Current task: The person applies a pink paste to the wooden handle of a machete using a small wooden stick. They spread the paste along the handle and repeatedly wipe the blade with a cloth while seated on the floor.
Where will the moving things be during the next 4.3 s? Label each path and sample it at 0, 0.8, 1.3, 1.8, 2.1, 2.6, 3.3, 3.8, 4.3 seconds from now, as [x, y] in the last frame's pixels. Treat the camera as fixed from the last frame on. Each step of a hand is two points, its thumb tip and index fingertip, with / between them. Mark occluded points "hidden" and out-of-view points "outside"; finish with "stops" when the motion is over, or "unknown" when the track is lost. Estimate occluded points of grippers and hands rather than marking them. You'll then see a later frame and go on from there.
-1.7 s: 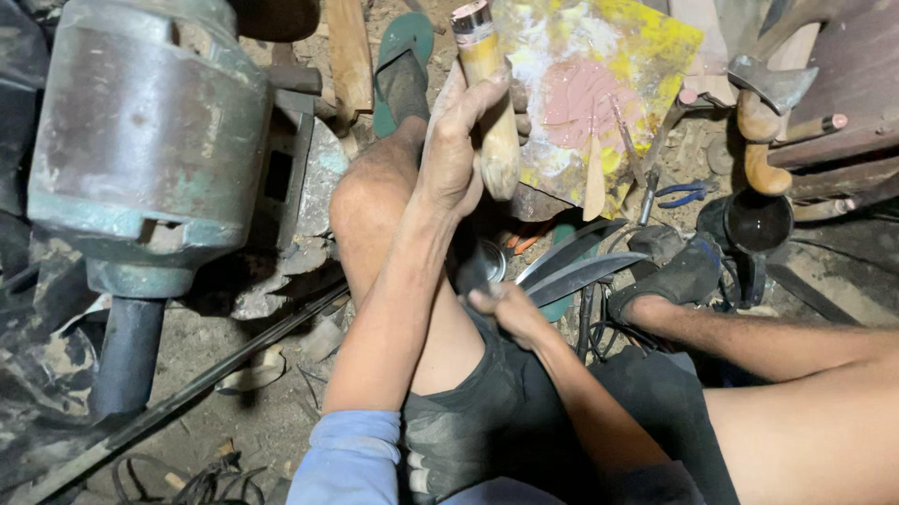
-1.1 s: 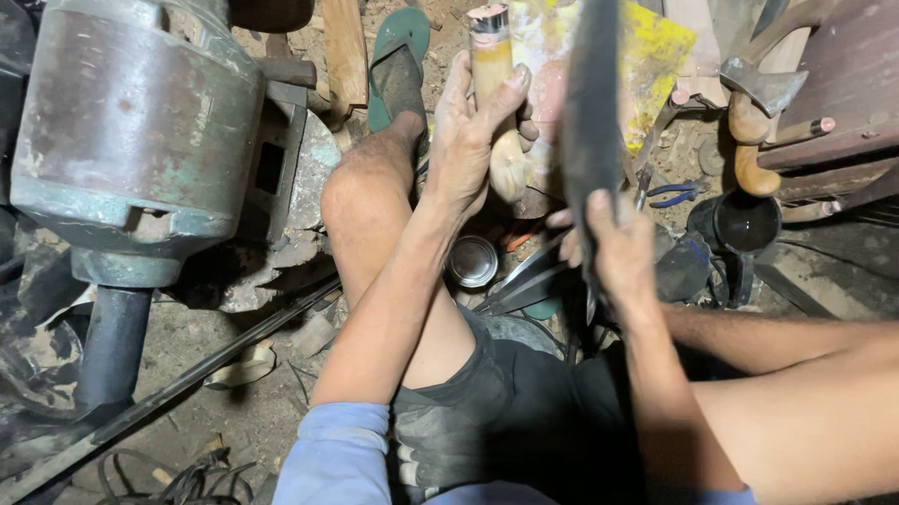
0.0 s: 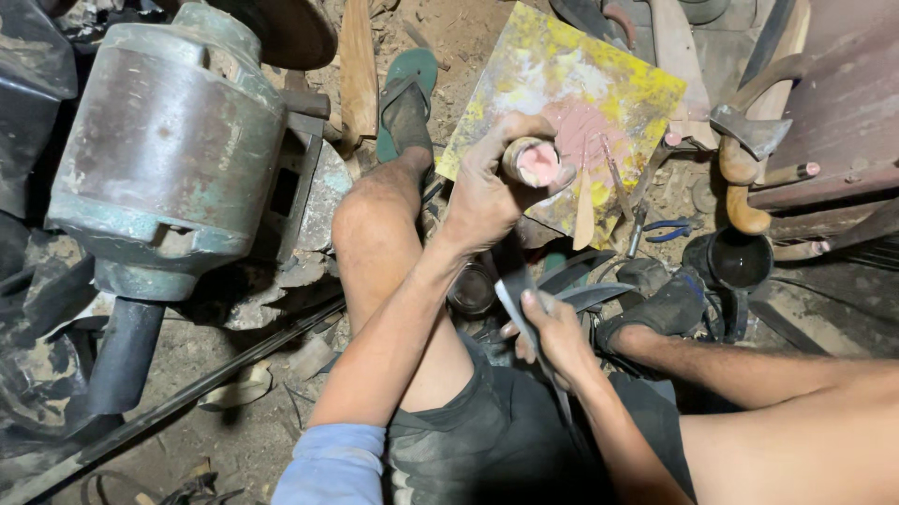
wooden handle with metal ferrule: [531, 163] [531, 139] [454, 91] [450, 100] [437, 104] [418, 101] stops
machete blade: [525, 316] [580, 164] [484, 80] [466, 69] [451, 68] [422, 56] stops
thin wooden paste stick: [614, 171] [614, 171] [614, 171] [631, 162] [596, 166] [584, 164] [584, 160] [597, 163] [590, 158]
left hand: [568, 179]/[552, 143] [571, 153]/[554, 110] [479, 86]/[447, 56] [471, 85]/[442, 61] [459, 87]/[427, 66] [443, 84]/[396, 61] [454, 88]/[390, 62] stops
right hand: [529, 292]/[511, 304] [613, 200]/[567, 220] [619, 208]/[655, 184] [637, 187]/[645, 169] [597, 188]/[604, 173] [587, 194]/[590, 175] [570, 194]/[587, 161] [580, 195]/[596, 165] [573, 202]/[594, 165]

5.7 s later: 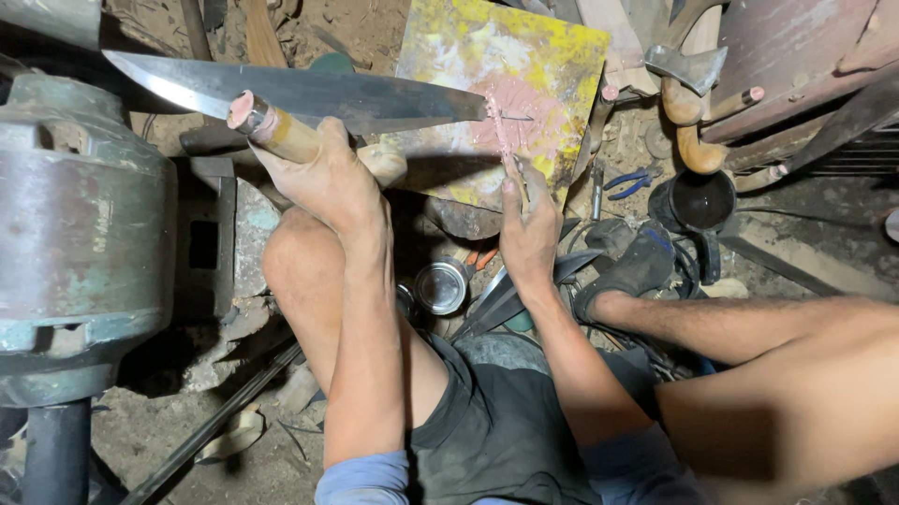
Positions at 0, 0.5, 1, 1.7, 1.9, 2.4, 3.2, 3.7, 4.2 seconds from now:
wooden handle with metal ferrule: [296, 140] [291, 131] [305, 78] [286, 120] [294, 122] [285, 129] [283, 138] [280, 140] [285, 147]
machete blade: [312, 95] [302, 88] [349, 69] [275, 72] [284, 70] [274, 77] [271, 87] stops
thin wooden paste stick: [506, 150] [572, 156] [564, 195] [567, 216] [565, 209] [555, 204] [552, 202] [541, 201] [539, 210]
left hand: [329, 121]/[253, 96] [325, 108]/[257, 98] [307, 59]/[304, 34] [287, 68]/[283, 3] [301, 74]/outside [289, 86]/outside [285, 92]/[256, 8] [284, 96]/[259, 5] [287, 100]/[260, 8]
right hand: [509, 177]/[518, 157] [569, 177]/[568, 168] [594, 201]/[568, 210] [577, 246]/[593, 232] [572, 239]/[590, 221] [578, 229]/[567, 229] [571, 232]/[564, 237] [558, 236]/[563, 230] [549, 242]/[560, 221]

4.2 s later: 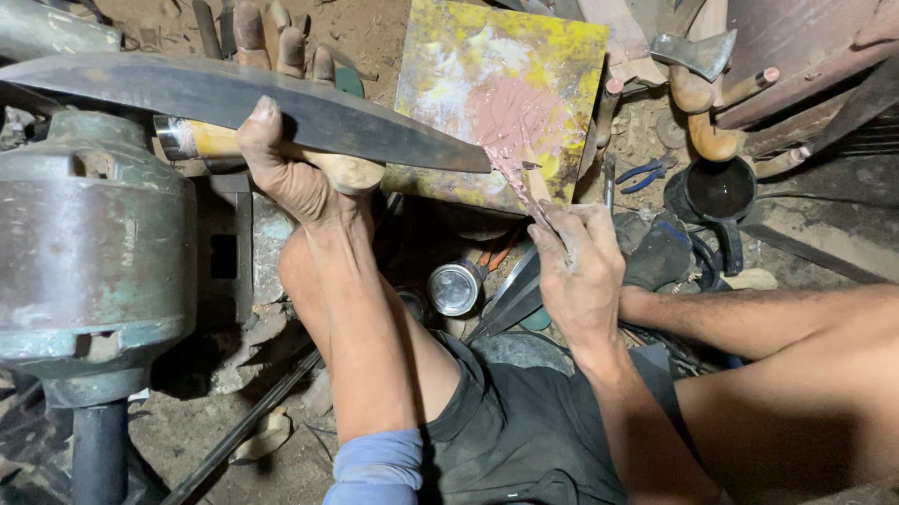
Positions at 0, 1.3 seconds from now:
thin wooden paste stick: [528, 201] [545, 240]
right hand: [540, 232]/[549, 211] [554, 262]/[565, 243]

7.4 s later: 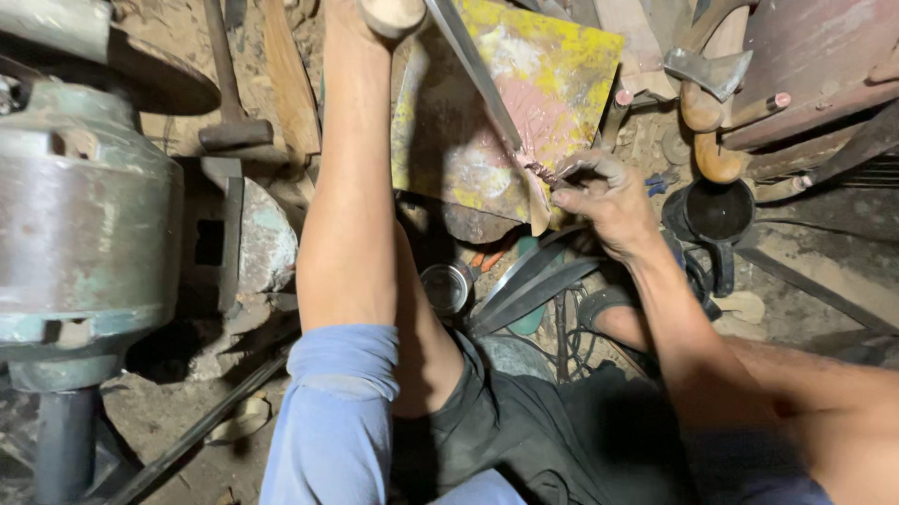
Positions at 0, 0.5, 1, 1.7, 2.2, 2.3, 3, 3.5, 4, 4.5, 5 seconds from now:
wooden handle with metal ferrule: hidden hidden hidden [433, 103] [519, 213] [518, 208] [526, 209] [525, 207] [523, 204] [520, 204] [515, 202]
machete blade: hidden hidden hidden outside [850, 91] [834, 91] [780, 99] [751, 90] [729, 86] [713, 87] [696, 92]
thin wooden paste stick: [548, 177] [492, 179] stops
right hand: [557, 202]/[562, 175] [514, 200]/[537, 178] [431, 117]/[474, 28] outside outside/[875, 32] outside/[854, 43] [803, 49]/[736, 88] [729, 54]/[684, 84] [684, 59]/[648, 74] [660, 65]/[623, 92] [637, 81]/[606, 111]

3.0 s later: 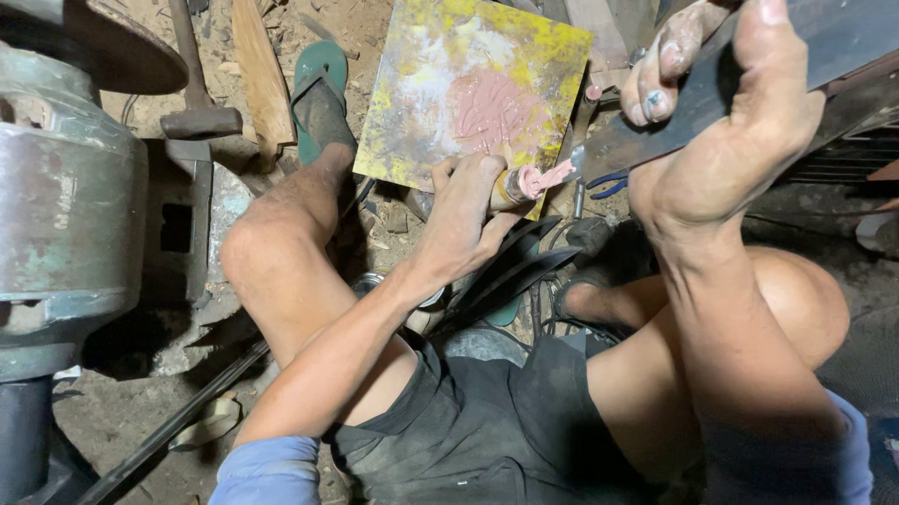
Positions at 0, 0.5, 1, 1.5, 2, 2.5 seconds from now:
wooden handle with metal ferrule: [506, 191] [504, 190] [502, 186] [500, 185] [495, 184] [474, 178]
machete blade: [751, 73] [725, 63] [704, 60] [689, 60] [673, 66] [510, 109]
left hand: [514, 219]/[506, 175] [513, 218]/[504, 175] [517, 210]/[500, 177] [520, 205]/[499, 179] [510, 205]/[494, 173] [506, 193]/[477, 146]
right hand: [774, 22]/[710, 62] [704, 28]/[661, 58] [661, 32]/[627, 48] [638, 38]/[602, 66] [615, 54]/[585, 86] [494, 60]/[481, 84]

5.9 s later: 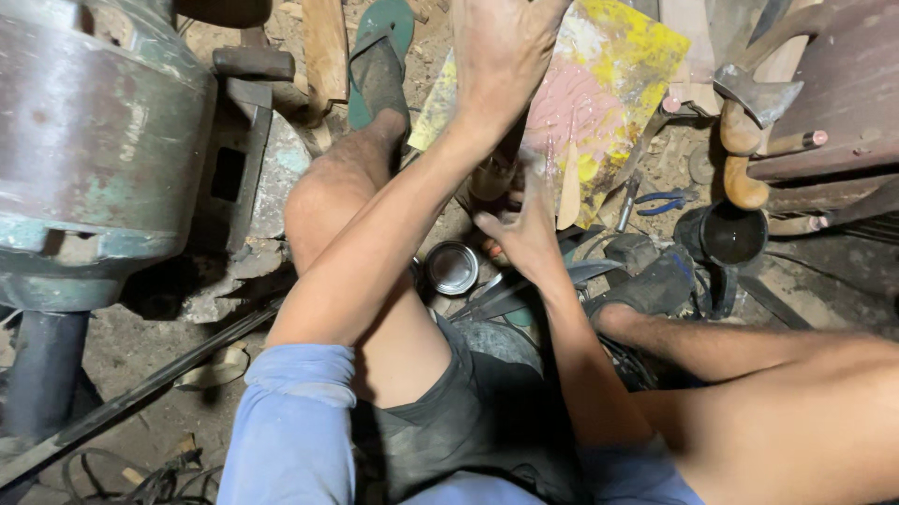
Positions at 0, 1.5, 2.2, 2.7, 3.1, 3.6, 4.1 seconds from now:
wooden handle with metal ferrule: hidden hidden [520, 182] [530, 157] [515, 170] [499, 182] [520, 202]
machete blade: hidden [603, 85] [520, 33] [500, 31] [485, 30] [516, 26] outside
right hand: [484, 215]/[529, 160] [500, 220]/[525, 179] [600, 152]/[598, 129] [601, 168]/[606, 134] [592, 187]/[597, 174] [552, 188]/[567, 159] [569, 219]/[548, 155]

